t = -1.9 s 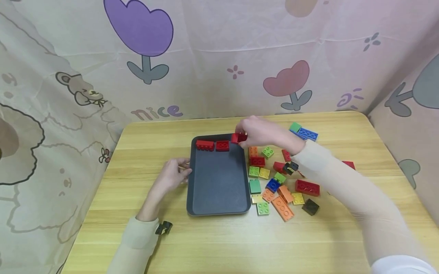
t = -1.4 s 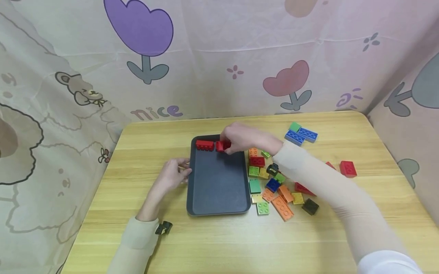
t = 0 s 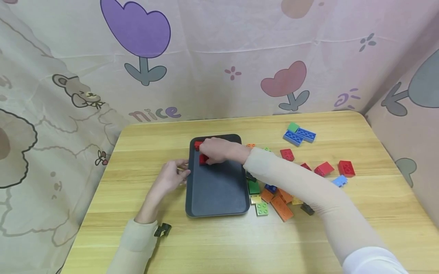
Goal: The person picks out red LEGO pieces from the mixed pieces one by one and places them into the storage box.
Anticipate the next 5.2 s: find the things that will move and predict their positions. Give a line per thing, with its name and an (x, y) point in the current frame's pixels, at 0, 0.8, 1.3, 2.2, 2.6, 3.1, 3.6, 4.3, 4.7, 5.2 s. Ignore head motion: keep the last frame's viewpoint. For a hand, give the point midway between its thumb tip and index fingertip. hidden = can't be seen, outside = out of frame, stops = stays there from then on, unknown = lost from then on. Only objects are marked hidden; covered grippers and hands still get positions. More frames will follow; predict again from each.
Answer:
right hand: (201, 163) (197, 161) (195, 160) (199, 159) (204, 153) (223, 153) (239, 157) (247, 162) (248, 168) (248, 169)

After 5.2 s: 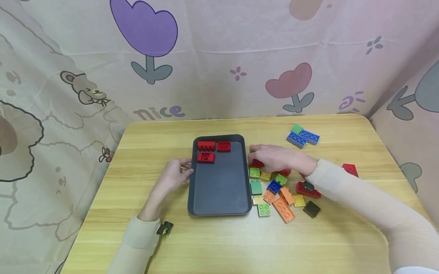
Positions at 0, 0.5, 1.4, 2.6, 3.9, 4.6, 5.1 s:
red rectangular LEGO brick: (257, 164) (257, 163) (257, 164) (259, 158) (254, 146) (244, 146) (234, 150)
right hand: (252, 169) (251, 169) (251, 169) (251, 165) (248, 151) (236, 151) (227, 154)

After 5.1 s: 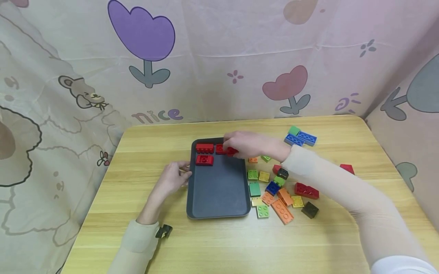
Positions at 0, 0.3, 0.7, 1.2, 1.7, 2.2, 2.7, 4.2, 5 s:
red rectangular LEGO brick: (232, 151) (226, 156) (223, 158) stops
right hand: (225, 155) (219, 159) (216, 162) (215, 165) (215, 165) (214, 165) (212, 164) (236, 149) (258, 155)

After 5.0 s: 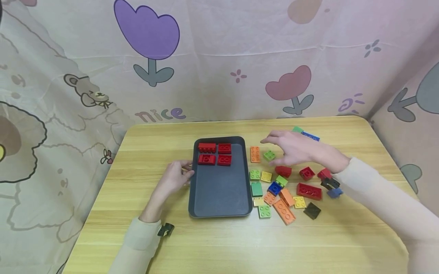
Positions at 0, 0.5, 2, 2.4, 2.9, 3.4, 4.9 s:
red rectangular LEGO brick: (283, 171) (283, 171) (283, 169) (283, 169) (283, 168) (282, 164) (255, 153)
right hand: (261, 154) (269, 161) (275, 175) (276, 174) (276, 174) (275, 170) (247, 157)

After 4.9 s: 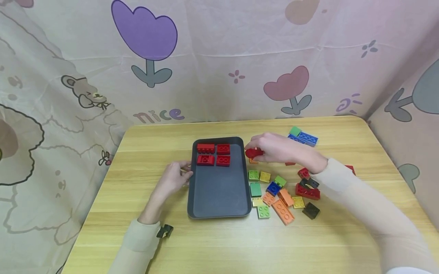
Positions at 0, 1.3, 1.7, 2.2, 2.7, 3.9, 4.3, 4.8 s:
red rectangular LEGO brick: (254, 153) (224, 162) (216, 165) (207, 167) (204, 169) stops
right hand: (246, 157) (217, 169) (209, 170) (200, 172) (197, 173) (195, 174) (196, 172) (198, 170)

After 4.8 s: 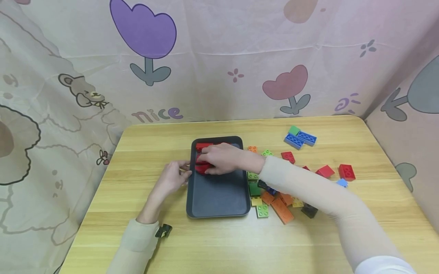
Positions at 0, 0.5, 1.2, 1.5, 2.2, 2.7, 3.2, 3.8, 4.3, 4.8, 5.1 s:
right hand: (197, 169) (197, 165) (212, 154) (222, 146) (249, 131) (261, 137) (276, 146) (279, 155) (279, 160) stops

